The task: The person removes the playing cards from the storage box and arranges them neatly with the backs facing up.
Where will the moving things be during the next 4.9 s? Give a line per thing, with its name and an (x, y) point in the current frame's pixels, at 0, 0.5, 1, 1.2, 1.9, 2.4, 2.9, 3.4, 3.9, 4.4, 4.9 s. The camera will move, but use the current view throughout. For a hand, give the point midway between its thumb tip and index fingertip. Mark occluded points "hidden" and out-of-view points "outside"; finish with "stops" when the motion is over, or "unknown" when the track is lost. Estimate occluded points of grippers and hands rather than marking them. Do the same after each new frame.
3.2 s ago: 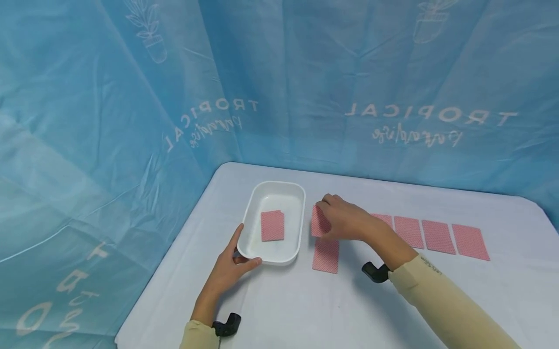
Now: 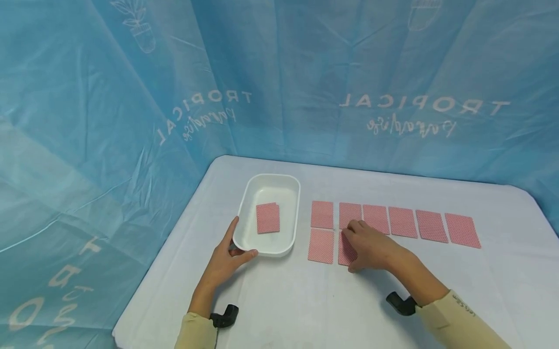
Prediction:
right hand: (346, 251) (337, 234) (320, 225) (315, 221) (294, 213) (274, 220) (270, 225) (267, 222) stops

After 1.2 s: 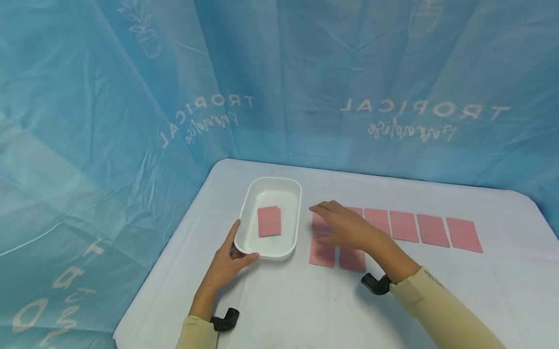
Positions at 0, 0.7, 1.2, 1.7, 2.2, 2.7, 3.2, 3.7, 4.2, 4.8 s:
right hand: (316, 224) (295, 216) (276, 223) (272, 228) (268, 225) (268, 224) (270, 227) (270, 223) (269, 220) (270, 218)

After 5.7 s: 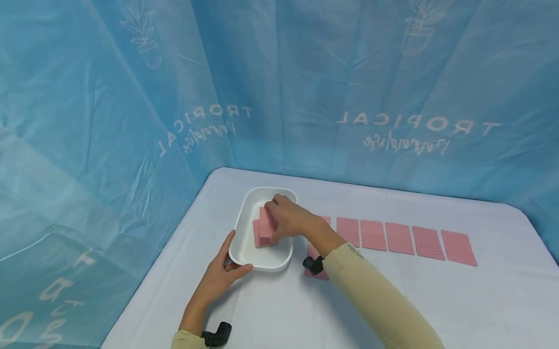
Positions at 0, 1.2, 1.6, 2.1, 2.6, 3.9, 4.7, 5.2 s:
red-backed playing card: (268, 223) (286, 220) (296, 218) (305, 221) (321, 222) (346, 242) (362, 255) (370, 261)
right hand: (270, 225) (288, 221) (298, 219) (306, 223) (322, 224) (347, 247) (363, 258) (370, 264)

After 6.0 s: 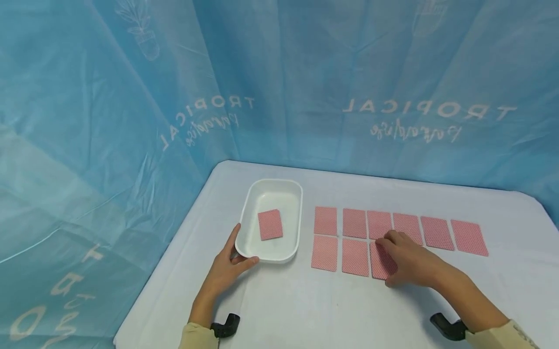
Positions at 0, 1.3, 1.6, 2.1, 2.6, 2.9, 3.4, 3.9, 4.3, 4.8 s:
right hand: (380, 263) (363, 237) (352, 234) (337, 229) (322, 226) (315, 225) (302, 223) (284, 224) (274, 225) (267, 227)

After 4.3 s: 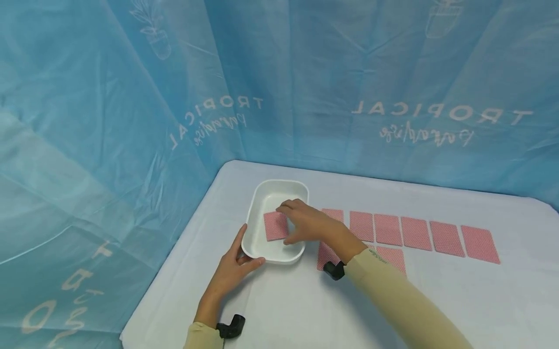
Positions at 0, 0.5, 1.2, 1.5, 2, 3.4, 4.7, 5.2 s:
red-backed playing card: (276, 226) (276, 226) (273, 225) (273, 226) (274, 226) (278, 217) (297, 205) (305, 204)
right hand: (280, 226) (273, 227) (275, 229) (275, 230) (277, 230) (278, 220) (296, 207) (304, 207)

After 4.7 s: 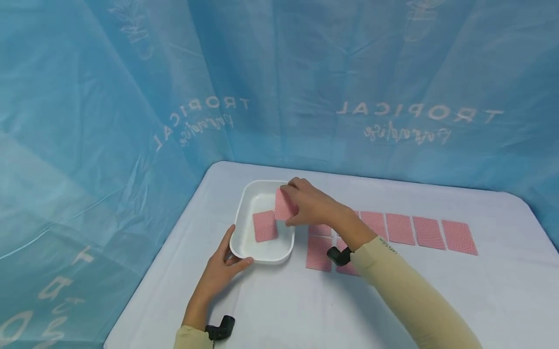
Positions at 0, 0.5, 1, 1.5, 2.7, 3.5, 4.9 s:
red-backed playing card: (284, 205) (292, 204) (304, 209) (313, 213) (325, 228) (336, 232) (362, 246)
right hand: (284, 206) (291, 206) (304, 211) (312, 217) (324, 231) (335, 235) (360, 248)

